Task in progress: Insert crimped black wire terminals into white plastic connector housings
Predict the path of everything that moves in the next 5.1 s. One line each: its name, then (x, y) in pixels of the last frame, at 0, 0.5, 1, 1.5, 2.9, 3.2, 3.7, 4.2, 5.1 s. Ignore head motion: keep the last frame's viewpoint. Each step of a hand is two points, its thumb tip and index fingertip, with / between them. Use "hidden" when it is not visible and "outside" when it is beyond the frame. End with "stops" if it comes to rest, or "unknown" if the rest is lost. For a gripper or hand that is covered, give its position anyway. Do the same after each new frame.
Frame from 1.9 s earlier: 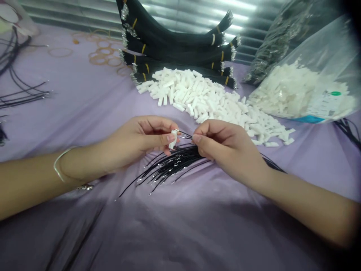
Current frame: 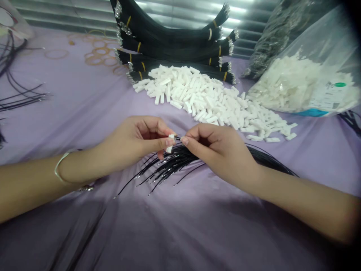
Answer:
white plastic connector housing: (170, 143) (171, 145) (172, 149) (172, 146) (173, 143) (174, 147) (176, 146) (171, 131) (169, 143)
left hand: (179, 143)/(175, 142) (179, 145)/(179, 143) (179, 148)/(178, 147) (179, 146)/(181, 143) (179, 143)/(178, 145) (179, 144)/(176, 146) (175, 151)/(181, 139) (173, 137)/(172, 136) (176, 146)/(175, 136)
right hand: (185, 140)/(190, 151) (185, 144)/(188, 152) (183, 145)/(185, 153) (185, 147)/(189, 152) (185, 143)/(186, 150) (184, 144)/(183, 149) (185, 139)/(186, 139) (187, 168)/(184, 171) (186, 149)/(187, 155)

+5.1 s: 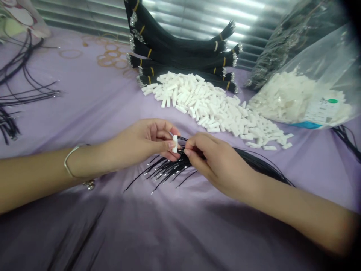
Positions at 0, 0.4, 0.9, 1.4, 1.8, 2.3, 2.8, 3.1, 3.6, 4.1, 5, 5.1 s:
right hand: (190, 150)/(191, 156) (190, 150)/(190, 155) (188, 150)/(189, 154) (185, 154)/(183, 152) (183, 165)/(182, 166) (193, 149)/(193, 152) (197, 146)/(200, 152) (199, 140)/(203, 147) (198, 140)/(203, 148) (191, 149)/(191, 154) (190, 154)/(190, 161) (189, 155)/(191, 162)

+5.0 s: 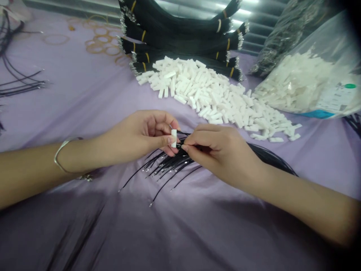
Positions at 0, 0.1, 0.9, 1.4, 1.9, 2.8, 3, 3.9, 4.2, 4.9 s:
white plastic connector housing: (174, 139) (174, 140) (174, 135) (173, 127) (172, 128) (172, 130) (173, 132) (173, 133) (174, 136) (174, 137)
black wires with crimped terminals: (184, 134) (184, 135) (185, 129) (199, 125) (199, 125) (188, 126) (188, 129) (187, 129) (185, 131) (183, 132)
left hand: (179, 140)/(179, 133) (179, 141)/(180, 134) (179, 139)/(180, 130) (179, 133)/(177, 121) (178, 130)/(178, 123) (178, 134)/(181, 126) (178, 134)/(181, 129) (179, 134)/(180, 130) (179, 138)/(180, 132) (181, 138)/(184, 135)
right hand: (189, 149)/(190, 156) (188, 150)/(190, 157) (186, 149)/(184, 147) (174, 162)/(171, 159) (176, 158)/(175, 160) (200, 132)/(207, 142) (201, 132)/(208, 141) (198, 133)/(203, 140) (196, 135)/(198, 142) (193, 135)/(194, 143)

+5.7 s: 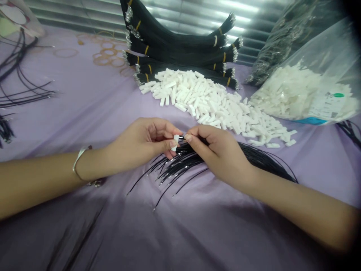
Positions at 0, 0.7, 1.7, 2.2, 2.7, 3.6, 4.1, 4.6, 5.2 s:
white plastic connector housing: (175, 143) (176, 143) (178, 145) (172, 134) (171, 132) hidden hidden (168, 126) (163, 116)
black wires with crimped terminals: (182, 138) (181, 138) (183, 139) (189, 134) (194, 135) (191, 146) (188, 139) (187, 139) (191, 136)
left hand: (182, 145)/(185, 139) (184, 143)/(184, 138) (185, 138)/(187, 142) (178, 125)/(179, 129) (175, 125)/(176, 129) (185, 189)/(195, 162) (172, 140)/(174, 137) (174, 134)/(172, 127) (171, 122)/(167, 119)
right hand: (188, 137)/(188, 147) (187, 137)/(186, 148) (187, 140)/(188, 147) (212, 154)/(197, 141) (224, 138)/(217, 128) (198, 150)/(193, 143) (203, 153)/(200, 145) (206, 149)/(199, 147) (212, 151)/(204, 149)

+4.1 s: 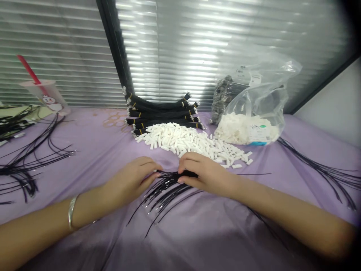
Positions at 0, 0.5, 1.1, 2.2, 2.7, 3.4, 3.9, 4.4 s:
left hand: (159, 175)/(162, 173) (159, 171)/(159, 166) (156, 164)/(154, 161) unknown
right hand: (180, 182)/(179, 176) (184, 179)/(179, 178) (184, 179)/(180, 179) (167, 209)/(168, 169) (167, 206)/(167, 169) (168, 206)/(167, 170) (169, 206)/(167, 171) (180, 192)/(175, 185)

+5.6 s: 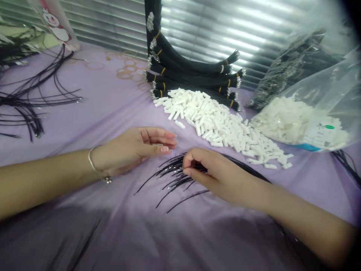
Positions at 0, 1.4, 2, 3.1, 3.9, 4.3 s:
white plastic connector housing: (165, 148) (165, 147) (165, 147) (169, 150) stops
left hand: (172, 150)/(176, 138) (171, 141)/(177, 140) (172, 147)/(175, 135) (174, 146)/(178, 139) (176, 151)/(180, 142) (176, 152)/(176, 143)
right hand: (190, 170)/(189, 173) (192, 159)/(197, 166) (190, 160)/(194, 167) (191, 161)/(195, 168) (190, 166)/(194, 172) (188, 164)/(190, 171)

